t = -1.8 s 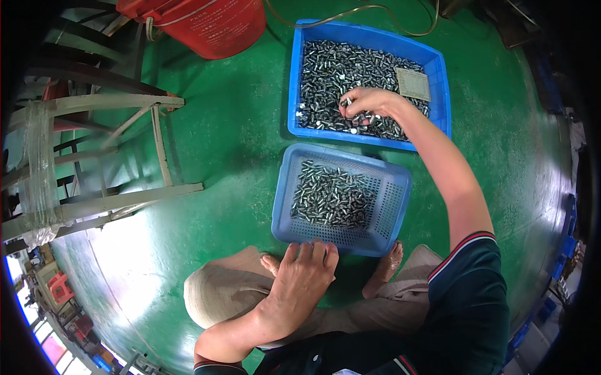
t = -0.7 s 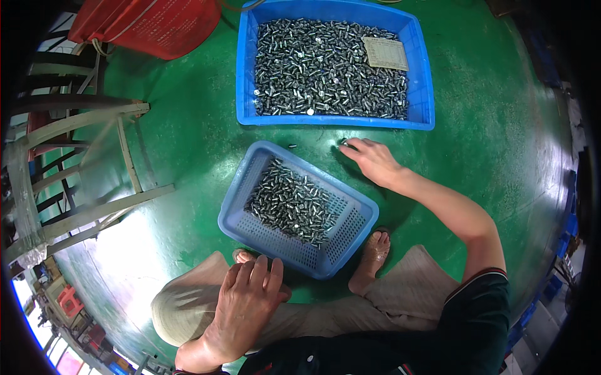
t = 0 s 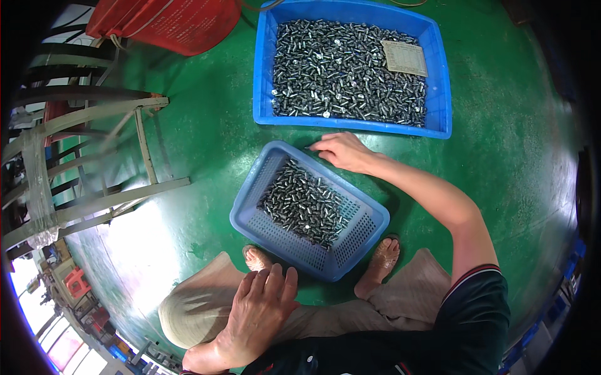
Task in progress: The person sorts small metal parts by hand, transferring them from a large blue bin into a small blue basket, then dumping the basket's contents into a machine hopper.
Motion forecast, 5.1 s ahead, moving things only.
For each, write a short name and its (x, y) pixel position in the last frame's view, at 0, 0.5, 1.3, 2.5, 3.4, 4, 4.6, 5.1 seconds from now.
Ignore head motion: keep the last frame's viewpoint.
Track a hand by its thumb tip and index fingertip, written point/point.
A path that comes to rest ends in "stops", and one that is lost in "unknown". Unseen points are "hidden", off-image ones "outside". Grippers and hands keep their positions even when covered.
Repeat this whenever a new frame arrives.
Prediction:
handful of small metal parts: hidden hidden hidden hidden (336, 97) (319, 143) hidden hidden
left hand: (292, 307)/(290, 273) (282, 309)/(276, 277) (272, 300)/(268, 273) (271, 305)/(268, 281) (276, 305)/(271, 276) (270, 304)/(265, 275) (295, 295)/(296, 268) (288, 308)/(288, 274)
right hand: (322, 154)/(317, 151) (337, 163)/(339, 158) (343, 111)/(367, 89) (303, 197)/(289, 177) (330, 109)/(328, 96) (308, 151)/(304, 145) (324, 94)/(345, 65) (292, 115)/(299, 94)

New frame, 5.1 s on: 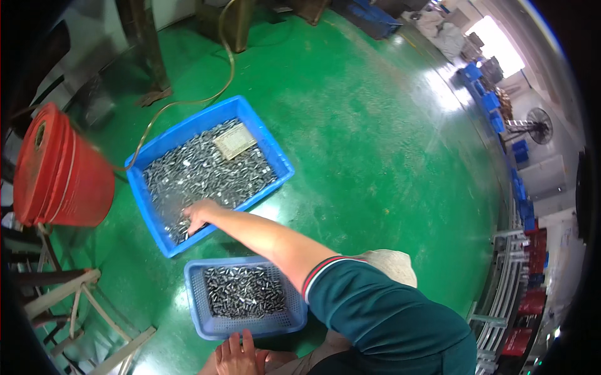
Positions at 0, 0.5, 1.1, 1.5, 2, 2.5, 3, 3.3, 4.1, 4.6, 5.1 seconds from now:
handful of small metal parts: hidden hidden hidden hidden (184, 232) (200, 235) hidden hidden hidden hidden hidden
left hand: (267, 356)/(250, 336) (260, 360)/(243, 343) (257, 366)/(246, 351) (250, 367)/(240, 353) (252, 373)/(241, 358) (254, 370)/(245, 355) (256, 364)/(246, 347) (252, 353)/(243, 338) (271, 351)/(253, 331) (264, 361)/(248, 344) (254, 368)/(235, 353)
right hand: (195, 235)/(192, 216) (196, 221)/(195, 218) (198, 287)/(190, 277) (175, 246)/(168, 211) (184, 246)/(180, 225) (191, 243)/(190, 238) (234, 299)/(222, 296) (263, 256)/(250, 254) (237, 258)/(231, 255) (250, 271)/(244, 271) (161, 195)/(151, 169)

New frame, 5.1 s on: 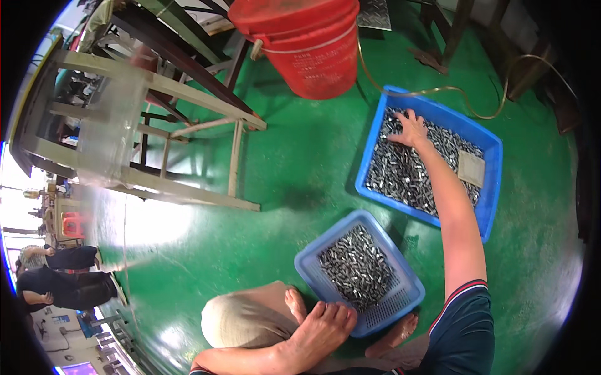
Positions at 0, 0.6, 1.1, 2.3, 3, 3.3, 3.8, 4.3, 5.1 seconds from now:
handful of small metal parts: hidden hidden hidden (421, 191) (412, 230) hidden hidden hidden hidden
left hand: (342, 332)/(349, 308) (331, 341)/(332, 330) (345, 349)/(340, 335) (350, 332)/(363, 309) (348, 326)/(358, 303) (346, 327)/(357, 304) (346, 317)/(357, 297) (337, 323)/(346, 299) (341, 326)/(354, 310)
right hand: (390, 137)/(397, 112) (386, 168)/(386, 143) (420, 221)/(416, 209) (413, 203)/(422, 183) (412, 241)/(404, 233) (382, 235)/(379, 210) (373, 184)/(379, 155) (381, 185)/(380, 179) (384, 216)/(386, 197)

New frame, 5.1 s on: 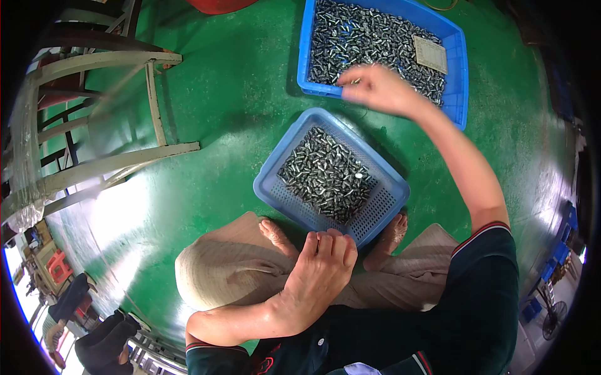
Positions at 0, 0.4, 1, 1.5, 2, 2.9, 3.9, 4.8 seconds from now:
small blue perforated basket: (331, 179) (331, 179) (331, 179) (331, 179) (331, 179) (331, 179) (344, 179) (408, 134)
handful of small metal parts: hidden hidden (379, 81) (360, 167) hidden hidden hidden hidden
handful of small metal parts: hidden hidden hidden hidden (340, 64) (380, 80) hidden hidden
left hand: (336, 263)/(346, 239) (342, 261)/(351, 235) (336, 261)/(344, 235) (335, 261)/(344, 236) (341, 265)/(351, 240) (337, 265)/(346, 238) (285, 145)/(281, 146) (299, 99)/(303, 123)
right hand: (351, 109)/(347, 87) (349, 82)/(365, 64) (367, 75)/(362, 73) (359, 177)/(348, 164) (326, 83)/(334, 54) (367, 76)/(365, 75) (404, 219)/(405, 220) (495, 137)/(497, 149)

